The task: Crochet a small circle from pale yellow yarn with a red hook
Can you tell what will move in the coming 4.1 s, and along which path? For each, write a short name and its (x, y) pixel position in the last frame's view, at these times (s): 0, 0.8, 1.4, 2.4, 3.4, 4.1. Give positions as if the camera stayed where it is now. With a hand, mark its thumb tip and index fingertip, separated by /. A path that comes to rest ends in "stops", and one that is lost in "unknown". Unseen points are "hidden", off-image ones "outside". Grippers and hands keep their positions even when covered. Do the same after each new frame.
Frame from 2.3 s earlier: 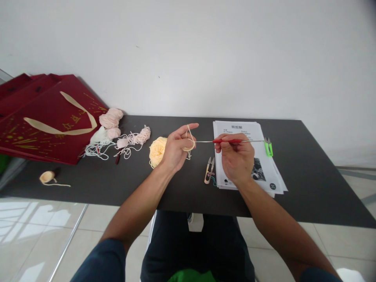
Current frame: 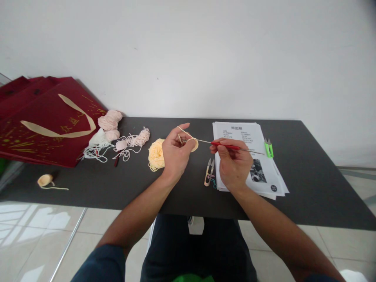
red crochet hook: (227, 146) (215, 154) (231, 148) (220, 140) (220, 142) (229, 143)
left hand: (196, 139)/(189, 124) (196, 136)/(190, 122) (198, 141)/(192, 120) (201, 141)/(196, 127) (201, 140)/(193, 121) (195, 145)/(196, 124)
right hand: (218, 144)/(221, 143) (207, 152)/(208, 148) (219, 146)/(221, 145) (217, 138)/(217, 138) (215, 142)/(216, 140) (222, 142)/(225, 142)

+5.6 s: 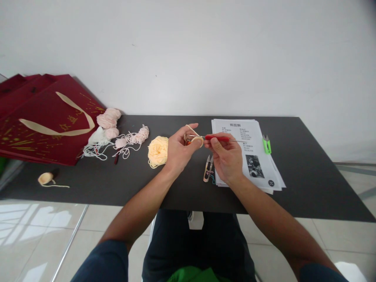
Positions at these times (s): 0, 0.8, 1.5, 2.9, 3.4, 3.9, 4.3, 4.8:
red crochet hook: (217, 137) (225, 139) (227, 142) (218, 147) (221, 140) (225, 141) (228, 134) (225, 134)
small pale yellow crochet circle: (198, 142) (196, 143) (195, 142) (192, 137) (191, 138) (192, 143) (198, 146) (200, 147)
left hand: (203, 140)/(199, 125) (198, 140)/(194, 123) (197, 138)/(191, 123) (193, 133)/(185, 123) (193, 133)/(186, 123) (193, 139)/(192, 126) (200, 143)/(200, 130) (204, 143)/(201, 130)
right hand: (211, 138)/(215, 137) (215, 139)/(223, 137) (215, 141)/(223, 140) (208, 145)/(208, 141) (212, 139)/(215, 137) (217, 139)/(221, 137) (226, 129)/(227, 132) (223, 131)/(224, 132)

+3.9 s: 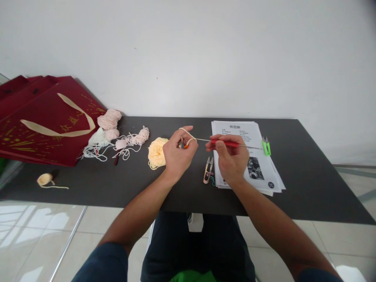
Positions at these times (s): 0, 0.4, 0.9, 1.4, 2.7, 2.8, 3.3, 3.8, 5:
red crochet hook: (226, 143) (228, 135) (225, 136) (224, 137) (222, 150) (221, 153) (215, 152) (226, 146) (220, 137)
small pale yellow crochet circle: (193, 144) (198, 147) (200, 148) (197, 144) (192, 142) (193, 142) (198, 141) (200, 146) (198, 144)
left hand: (193, 141)/(193, 128) (201, 144)/(200, 132) (204, 144)/(202, 132) (200, 141)/(193, 123) (195, 137)/(188, 126) (195, 137)/(187, 126) (200, 137)/(188, 124) (202, 143)/(191, 122) (202, 141)/(195, 124)
right hand: (217, 141)/(221, 139) (226, 131)/(227, 134) (224, 133)/(224, 134) (219, 137)/(222, 134) (213, 148)/(216, 147) (210, 150)/(211, 149) (206, 153)/(205, 149) (214, 143)/(218, 143) (217, 136)/(219, 136)

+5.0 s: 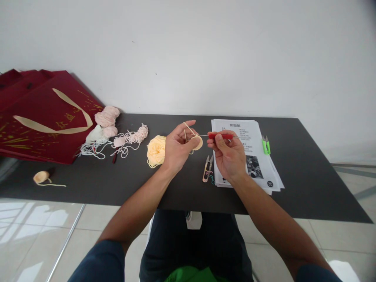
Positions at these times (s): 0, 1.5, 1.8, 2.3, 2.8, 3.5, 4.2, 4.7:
red crochet hook: (220, 136) (229, 139) (228, 140) (220, 137) (224, 136) (229, 137) stops
small pale yellow crochet circle: (198, 143) (192, 142) (188, 144) (193, 143) stops
left hand: (201, 139)/(195, 122) (198, 140)/(193, 120) (194, 143)/(196, 123) (200, 142)/(198, 130) (196, 138)/(193, 125) (197, 136)/(189, 117) stops
right hand: (217, 135)/(219, 134) (221, 138)/(225, 137) (220, 139)/(224, 139) (218, 136)/(218, 136) (220, 135)/(222, 135) (224, 136)/(227, 136) stops

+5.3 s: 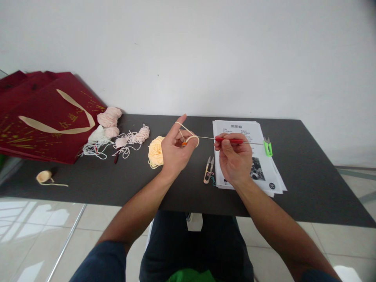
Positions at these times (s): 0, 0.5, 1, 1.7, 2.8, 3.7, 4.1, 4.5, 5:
red crochet hook: (229, 140) (229, 140) (228, 140) (221, 139) (229, 143) (214, 156) (226, 139) (231, 146) (225, 136)
left hand: (201, 136)/(186, 114) (199, 137)/(184, 112) (199, 137)/(182, 112) (201, 138)/(188, 117) (201, 139)/(179, 113) (197, 134)/(182, 120) (201, 140)/(188, 121) (200, 142)/(185, 117) (201, 143)/(192, 119)
right hand: (223, 140)/(226, 138) (221, 141)/(226, 139) (221, 140)/(225, 138) (218, 138)/(219, 137) (220, 143)/(225, 141) (205, 156)/(205, 149) (219, 141)/(224, 138) (219, 144)/(225, 144) (221, 136)/(224, 136)

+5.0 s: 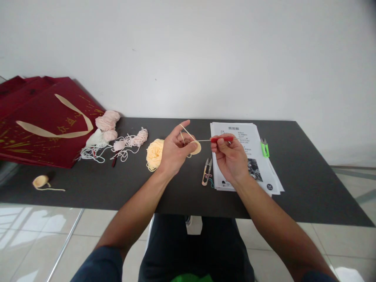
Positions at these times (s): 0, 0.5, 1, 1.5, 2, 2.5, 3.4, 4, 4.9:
red crochet hook: (222, 139) (219, 144) (213, 152) (223, 142) (227, 145) (224, 147) (216, 140) (216, 128) (218, 133)
small pale yellow crochet circle: (196, 147) (195, 147) (193, 145) (194, 148) (188, 148) (186, 150) (196, 146) (199, 136) (199, 141)
left hand: (199, 145)/(189, 122) (201, 143)/(182, 117) (197, 139)/(186, 120) (200, 145)/(188, 121) (195, 146)/(189, 121) (189, 151)/(198, 129) (203, 143)/(192, 122) (205, 131)/(191, 111) (203, 136)/(189, 115)
right hand: (217, 139)/(221, 138) (212, 144)/(214, 141) (205, 152)/(207, 147) (217, 142)/(222, 140) (217, 146)/(222, 145) (214, 148)/(220, 146) (213, 139)/(214, 138) (209, 126)/(213, 126) (212, 133)/(216, 133)

